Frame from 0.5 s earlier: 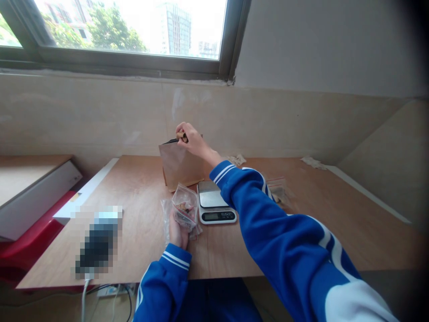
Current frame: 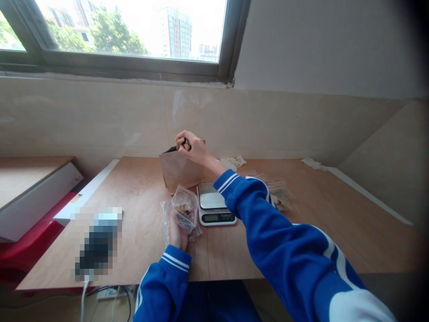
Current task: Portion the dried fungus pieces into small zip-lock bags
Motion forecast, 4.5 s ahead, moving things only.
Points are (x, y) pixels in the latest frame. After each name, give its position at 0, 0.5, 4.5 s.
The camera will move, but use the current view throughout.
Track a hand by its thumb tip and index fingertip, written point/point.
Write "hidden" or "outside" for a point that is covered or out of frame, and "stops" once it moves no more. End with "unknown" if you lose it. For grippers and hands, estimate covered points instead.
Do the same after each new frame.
clear zip-lock bag with red seal: (185, 209) (185, 209) (184, 219)
right hand: (182, 148)/(177, 143) (179, 148)/(175, 144) (184, 218)/(184, 210)

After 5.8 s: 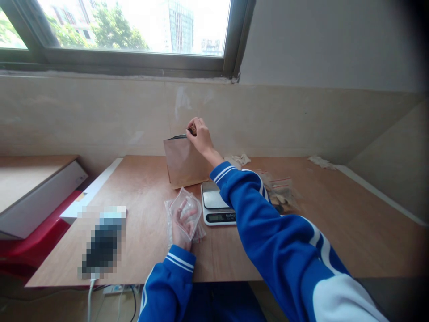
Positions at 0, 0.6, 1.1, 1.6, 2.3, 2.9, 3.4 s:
brown kraft paper pouch: (186, 162) (187, 171) (186, 169) (190, 163) stops
clear zip-lock bag with red seal: (186, 213) (186, 214) (188, 216) (198, 221) (204, 220) (186, 220) (186, 220)
left hand: (180, 207)/(186, 201) (181, 207)/(185, 201) (181, 206)/(185, 200) (188, 208)/(183, 201) (192, 215)/(187, 204) (177, 210)/(168, 199) (157, 213)/(142, 205)
right hand: (189, 129)/(188, 128) (181, 145)/(187, 146) (185, 150)/(188, 154) (199, 186)/(202, 196) (222, 190)/(213, 196) (209, 227)/(209, 221) (246, 198)/(241, 190)

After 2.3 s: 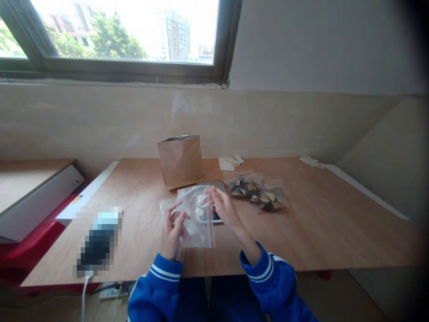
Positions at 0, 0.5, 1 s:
clear zip-lock bag with red seal: (196, 217) (179, 219) (179, 219)
left hand: (185, 213)/(181, 204) (171, 209)/(162, 199) (152, 213)/(137, 206)
right hand: (212, 188)/(205, 195) (201, 224)/(202, 220) (238, 197)/(234, 190)

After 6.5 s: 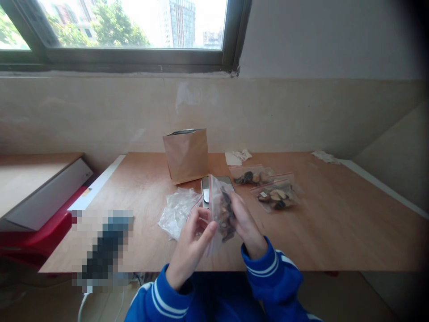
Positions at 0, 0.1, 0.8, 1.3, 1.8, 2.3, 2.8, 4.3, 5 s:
clear zip-lock bag with red seal: (222, 213) (218, 214) (201, 209) (199, 219) (197, 211) (193, 195) (193, 200) (196, 198) (192, 200)
left hand: (214, 222)/(213, 222) (215, 219)/(211, 226) (204, 207)/(205, 215) (197, 206)/(196, 220) (174, 210)/(172, 230) (95, 229)/(94, 232) (106, 234)/(102, 234) unknown
right hand: (226, 188)/(220, 198) (219, 188)/(216, 194) (203, 204)/(203, 211) (198, 210)/(198, 222) (221, 184)/(223, 196) (206, 182)/(206, 190) (208, 192)/(207, 200) (212, 187)/(211, 196) (202, 185)/(202, 180)

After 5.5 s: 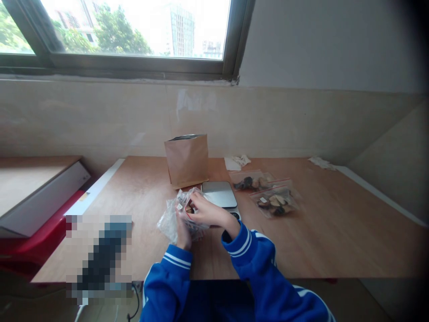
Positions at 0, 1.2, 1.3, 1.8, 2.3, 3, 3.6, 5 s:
clear zip-lock bag with red seal: (190, 212) (188, 212) (188, 212) (187, 213) (187, 215) (186, 214) (186, 214) (200, 224)
handful of dried fungus pieces: (191, 207) (201, 198) (203, 181) (191, 115) (185, 136) (184, 140) hidden hidden
right hand: (183, 214)/(184, 207) (194, 196)/(196, 187) (198, 180)/(200, 171) (187, 113)/(185, 109) (186, 138)/(180, 136) (181, 138)/(181, 135) (179, 144)/(182, 143) (211, 214)/(205, 211)

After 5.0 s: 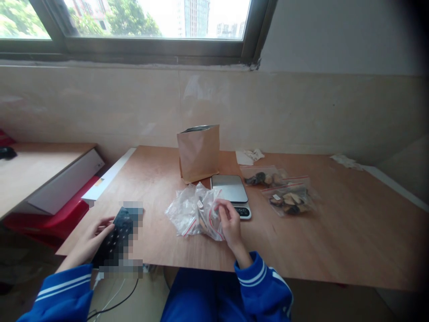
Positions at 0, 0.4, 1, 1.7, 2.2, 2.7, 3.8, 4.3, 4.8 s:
clear zip-lock bag with red seal: (208, 216) (210, 217) (211, 218) (211, 219) (211, 218) (201, 213) (191, 200) (192, 202) (194, 205)
left hand: (116, 224)/(116, 219) (122, 223)/(116, 216) (116, 233)/(113, 218) (113, 242)/(114, 219) (129, 234)/(113, 219) (138, 214)/(118, 208) (182, 195)/(187, 187) (182, 195)/(190, 192) (182, 195)/(190, 193)
right hand: (220, 206)/(214, 204) (224, 207)/(217, 206) (224, 208)/(217, 207) (223, 208)/(216, 207) (222, 208)/(216, 207) (204, 198)/(201, 192) (192, 195)/(189, 189) (194, 202)/(191, 202) unknown

